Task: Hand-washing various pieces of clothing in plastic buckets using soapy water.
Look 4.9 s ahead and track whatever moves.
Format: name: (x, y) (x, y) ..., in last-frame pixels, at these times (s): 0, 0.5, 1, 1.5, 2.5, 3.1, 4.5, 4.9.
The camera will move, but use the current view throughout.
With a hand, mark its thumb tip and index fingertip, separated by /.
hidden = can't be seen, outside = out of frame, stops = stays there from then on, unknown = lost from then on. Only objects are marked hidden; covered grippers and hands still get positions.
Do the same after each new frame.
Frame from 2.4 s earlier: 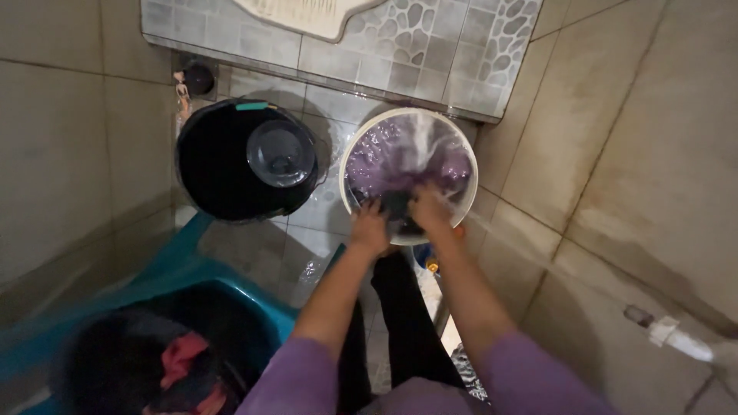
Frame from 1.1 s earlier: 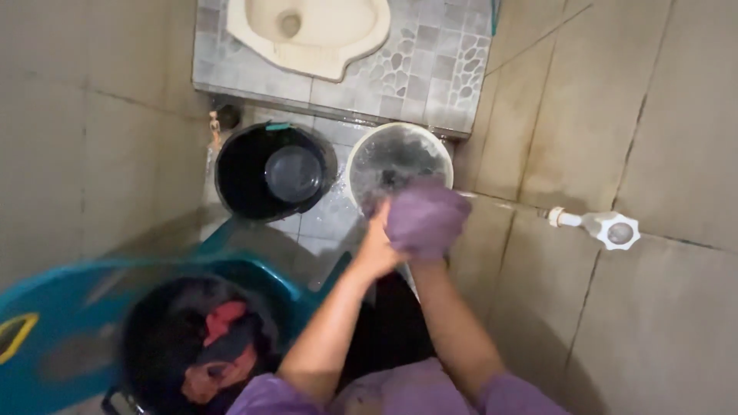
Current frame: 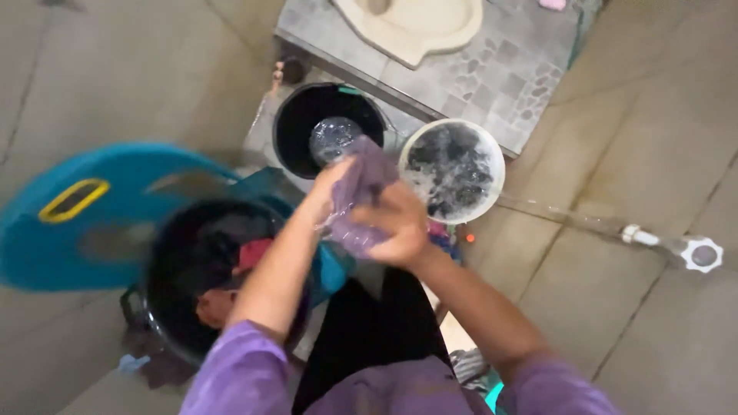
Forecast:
purple garment: (363, 196) (354, 162) (260, 240) (224, 243) stops
small dark cloth: hidden hidden hidden hidden (454, 167) (426, 187) (386, 208) (307, 268)
left hand: (357, 159)/(370, 160) (363, 174)/(359, 163) (226, 253)/(213, 232) (329, 236)/(328, 224) (397, 195)/(398, 185) (411, 200)/(410, 190) (370, 182)/(379, 187) (330, 231)/(335, 237)
right hand: (364, 239)/(358, 212) (303, 274)/(279, 263) (293, 303)/(260, 276) (340, 251)/(342, 232) (424, 181)/(428, 167) (433, 184)/(443, 182) (389, 193)/(400, 201) (278, 292)/(288, 296)

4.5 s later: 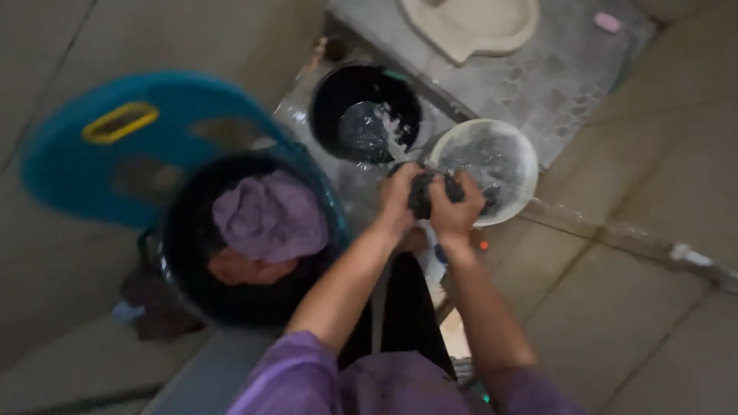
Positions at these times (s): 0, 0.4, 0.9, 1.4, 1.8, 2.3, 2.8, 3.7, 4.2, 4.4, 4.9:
small dark cloth: (429, 193) (339, 239) (290, 222) (272, 234) (272, 234) (272, 234) (272, 234) (272, 234) (272, 234) (272, 234) hidden
large dark gray garment: hidden hidden hidden hidden (474, 176) (449, 192) (475, 201) (493, 188) (467, 149) (445, 142) (436, 149)
left hand: (416, 165)/(423, 172) (365, 207)/(367, 215) (284, 253)/(267, 223) (297, 201)/(288, 192) (427, 200)/(429, 183) (428, 195)/(430, 188) (447, 201)/(473, 157) (496, 161)/(506, 138) (463, 181)/(464, 163) (461, 165)/(462, 152) (450, 123)/(448, 120)
right hand: (439, 176)/(448, 187) (316, 252)/(328, 257) (286, 251)/(284, 238) (320, 227)/(313, 212) (457, 212)/(466, 186) (451, 207)/(455, 197) (490, 246)/(502, 232) (549, 236)/(534, 211) (512, 175)/(501, 163) (462, 189)/(489, 158) (398, 190)/(391, 168)

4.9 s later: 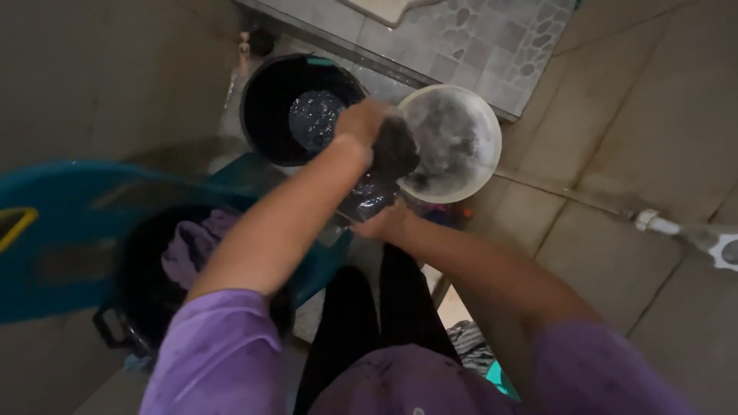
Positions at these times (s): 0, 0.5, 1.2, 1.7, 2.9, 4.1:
large dark gray garment: (383, 164) (339, 193) (280, 258) (273, 260) (210, 302) (210, 302)
black garment with pale print: hidden hidden hidden hidden (412, 172) (442, 173)
left hand: (389, 132)/(388, 127) (312, 154)/(321, 141) (264, 315)/(211, 265) (268, 311)/(217, 262) (397, 182)/(395, 179) (436, 177)/(434, 176)
right hand: (351, 225)/(335, 205) (307, 266)/(290, 247) (277, 314)/(239, 253) (280, 311)/(250, 246) (401, 174)/(395, 160) (406, 200)/(412, 190)

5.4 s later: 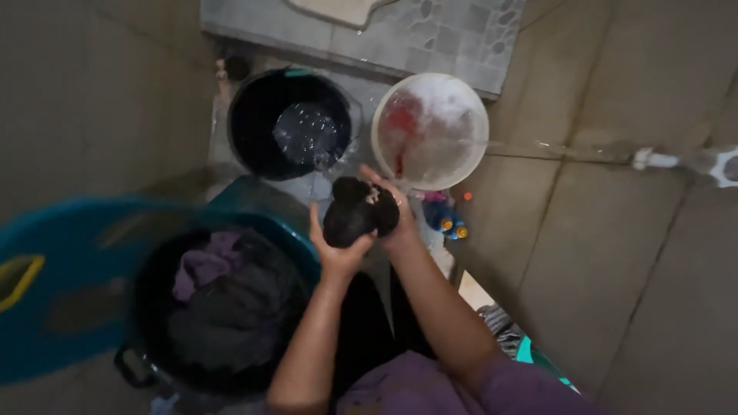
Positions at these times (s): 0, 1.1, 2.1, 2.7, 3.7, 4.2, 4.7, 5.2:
purple garment: (208, 263) (208, 263) (256, 235) (243, 283) (303, 291) hidden hidden hidden
large dark gray garment: (236, 317) (236, 317) (343, 242) hidden hidden hidden hidden hidden
black garment with pale print: (360, 210) (240, 293) (270, 294) hidden hidden hidden hidden hidden
red-orange garment: hidden hidden hidden (219, 248) (208, 339) (196, 368) (183, 398) (183, 398)
light gray garment: hidden hidden (296, 329) hidden (165, 321) (237, 281) (246, 233) (256, 242)
left hand: (369, 231)/(316, 201) (248, 321)/(199, 318) (267, 306)/(259, 296) (232, 293)/(212, 305) (237, 289)/(229, 291) (247, 302)/(225, 314) (245, 282)/(236, 296) (256, 294)/(245, 308)
right hand: (382, 177)/(365, 178) (252, 276)/(247, 241) (273, 238)/(272, 217) (284, 330)/(276, 294) (234, 328)/(209, 311) (278, 318)/(251, 307) (257, 244)/(240, 227) (271, 251)/(257, 224)

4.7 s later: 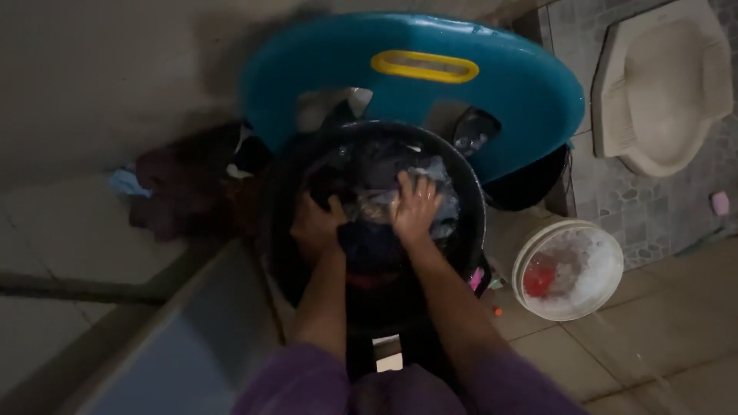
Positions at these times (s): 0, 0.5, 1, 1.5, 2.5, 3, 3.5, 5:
red water dipper: (539, 277) (539, 277) (539, 277) (539, 277) (539, 286) (554, 296) (531, 202) (539, 208)
light gray garment: (421, 190) (410, 200) (408, 223) stops
left hand: (334, 196)/(303, 191) (329, 213)/(299, 206) (338, 214)/(310, 202) (403, 217)/(397, 183) (487, 288)/(484, 279) (496, 266)/(481, 267) (457, 239)/(457, 250) (398, 323)/(396, 323)
right hand: (393, 195)/(401, 172) (389, 210)/(408, 184) (347, 288)/(381, 235) (358, 291)/(370, 244) (487, 276)/(491, 269) (549, 280)/(539, 281) (510, 228)/(496, 225) (513, 318)/(525, 306)

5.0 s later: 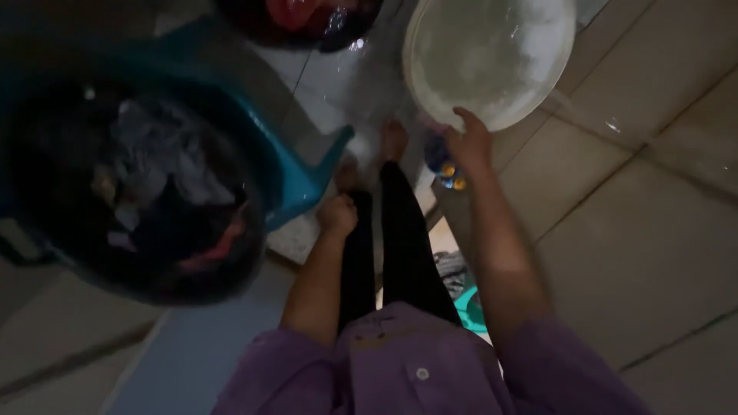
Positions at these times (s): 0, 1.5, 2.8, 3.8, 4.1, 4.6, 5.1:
white plastic bucket: (489, 55) (489, 55) (464, 50) (404, 53) (407, 65) (403, 47) (401, 56)
left hand: (349, 199)/(351, 199) (314, 330)/(320, 324) (403, 80)/(398, 82) (376, 125)/(370, 120) (361, 141)/(358, 140) (362, 158)/(358, 147) (333, 122)/(322, 115)
right hand: (448, 131)/(457, 107) (321, 355)/(317, 353) (526, 38)/(558, 5) (477, 44)/(478, 15) (464, 58)/(474, 43) (458, 68)/(470, 35) (448, 83)/(461, 53)

